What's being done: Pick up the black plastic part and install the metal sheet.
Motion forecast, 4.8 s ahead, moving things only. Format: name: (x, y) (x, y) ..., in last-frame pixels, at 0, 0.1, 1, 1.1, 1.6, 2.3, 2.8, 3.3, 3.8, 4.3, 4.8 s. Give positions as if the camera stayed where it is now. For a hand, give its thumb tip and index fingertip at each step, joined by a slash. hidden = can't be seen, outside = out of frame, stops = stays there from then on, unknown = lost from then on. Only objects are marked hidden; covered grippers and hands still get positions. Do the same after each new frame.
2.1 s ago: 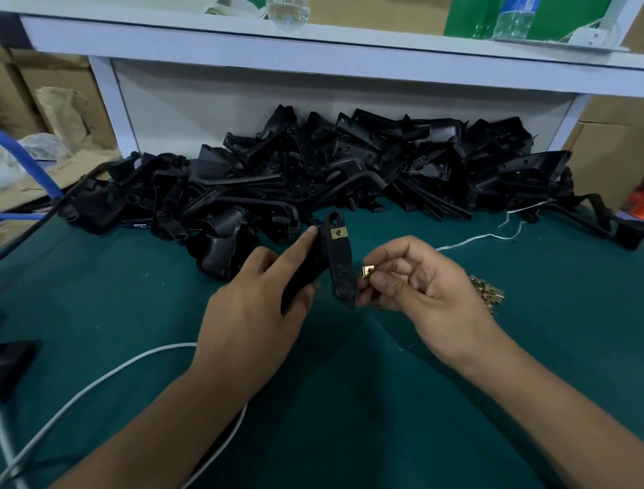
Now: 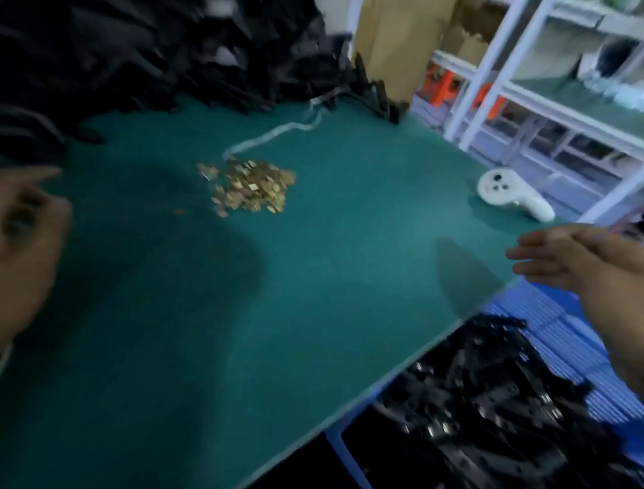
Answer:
black plastic bracket: hidden hidden (207, 61) (184, 63) (8, 225) (107, 191) (70, 187) (82, 190) (90, 194) (81, 193) (102, 209)
small brass metal clip: hidden hidden hidden hidden hidden hidden (154, 179) (125, 162) (128, 165) (127, 165) (124, 177)

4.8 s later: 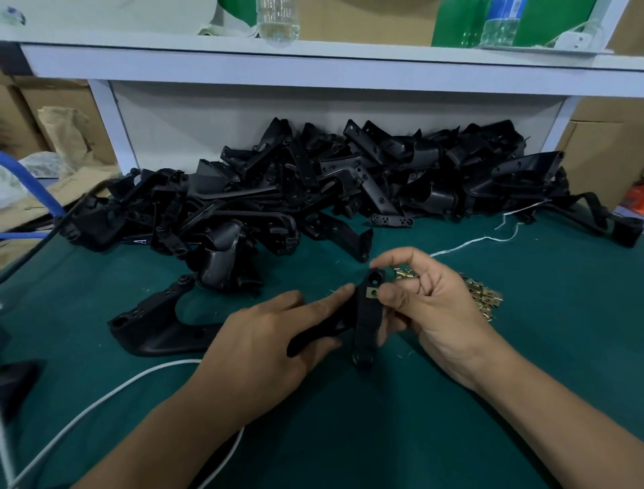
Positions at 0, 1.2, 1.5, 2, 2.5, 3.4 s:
black plastic bracket: (347, 317) (298, 259) (301, 260) (309, 268) (314, 276) (322, 293)
small brass metal clip: (372, 292) (314, 236) (317, 238) (326, 245) (331, 250) (347, 261)
small brass metal clip: hidden hidden hidden hidden (349, 285) (357, 304)
left hand: (337, 338)/(347, 277) (296, 287)/(279, 234) (298, 288)/(281, 236) (303, 295)/(291, 242) (306, 301)/(300, 248) (315, 316)/(316, 257)
right hand: (381, 289)/(373, 270) (347, 317)/(342, 302) (348, 307)/(355, 304) (365, 285)/(356, 279) (360, 297)/(352, 279) (366, 309)/(356, 294)

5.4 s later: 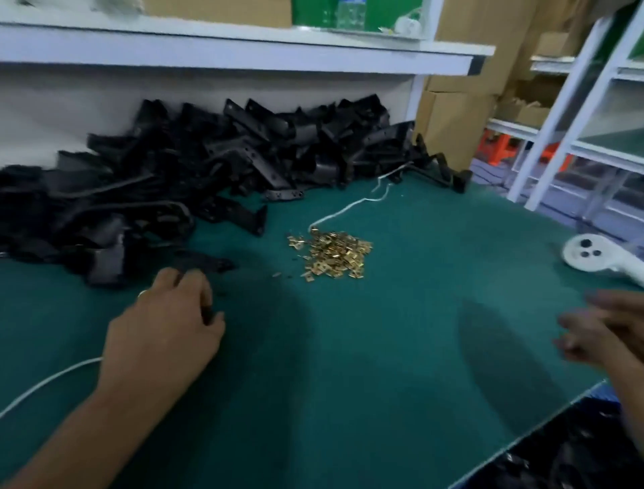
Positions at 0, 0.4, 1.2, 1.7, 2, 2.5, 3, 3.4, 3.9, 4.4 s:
black plastic bracket: (196, 266) (201, 284) (206, 274) (220, 281) (224, 277) (230, 288) (198, 269) (212, 275) stops
small brass metal clip: hidden hidden hidden (250, 252) (241, 261) (240, 270) (207, 246) (224, 257) stops
left hand: (223, 313)/(202, 310) (190, 316)/(176, 268) (206, 291)/(201, 232) (211, 291)/(212, 240) (205, 290)/(213, 243) (198, 293)/(222, 253) (192, 282)/(183, 234) (201, 290)/(195, 242) stops
right hand: (569, 319)/(568, 313) (306, 238)/(303, 241) (300, 256)/(305, 253) (258, 258)/(254, 251) (250, 267)/(247, 257) (247, 272)/(257, 264) (309, 250)/(298, 243) (294, 257)/(282, 252) (275, 267)/(275, 266) (265, 271)/(265, 262)

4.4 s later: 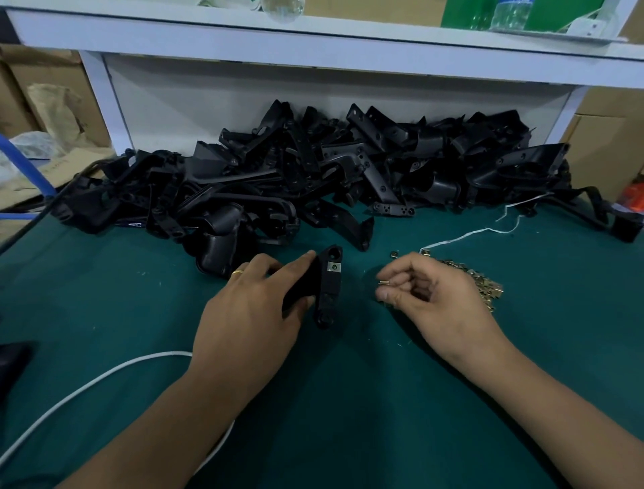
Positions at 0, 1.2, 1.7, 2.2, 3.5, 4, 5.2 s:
black plastic bracket: (317, 284) (310, 288) (313, 275) (319, 275) (329, 289) (335, 295) hidden
small brass metal clip: (334, 267) (325, 258) (327, 246) (333, 253) (345, 267) (352, 273) hidden
small brass metal clip: (383, 282) (347, 301) hidden hidden (351, 299) (346, 312) hidden
left hand: (308, 298)/(311, 247) (337, 301)/(325, 299) (311, 293)/(312, 226) (308, 299)/(312, 230) (311, 300)/(320, 236) (303, 302)/(326, 238) unknown
right hand: (376, 294)/(381, 285) (358, 305)/(357, 294) (385, 271)/(375, 264) (379, 272)/(374, 291) (354, 306)/(350, 302) (349, 319)/(350, 318) unknown

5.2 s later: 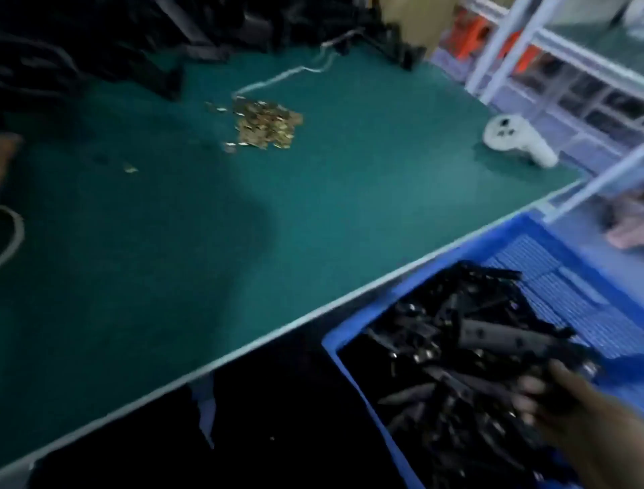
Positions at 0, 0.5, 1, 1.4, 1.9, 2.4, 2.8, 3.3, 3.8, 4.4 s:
black plastic bracket: hidden hidden outside (19, 220) (21, 178) (55, 160) (72, 141) (83, 142) (71, 131) (103, 159)
small brass metal clip: hidden hidden hidden hidden hidden hidden (102, 113) (94, 122) (97, 109) (109, 135)

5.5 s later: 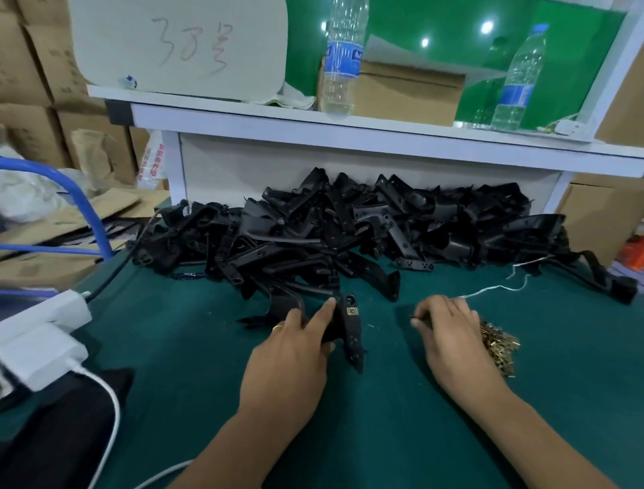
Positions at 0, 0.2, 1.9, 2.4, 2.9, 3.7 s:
black plastic bracket: (345, 328) (343, 316) (489, 407) hidden hidden hidden
black plastic bracket: (280, 308) (280, 308) hidden hidden hidden (336, 290)
small brass metal clip: (352, 312) (352, 300) (574, 413) hidden hidden hidden
left hand: (329, 331)/(326, 285) (328, 323)/(324, 275) (341, 320)/(350, 281) unknown
right hand: (414, 318)/(417, 319) (395, 322)/(387, 310) (539, 449)/(538, 466) unknown

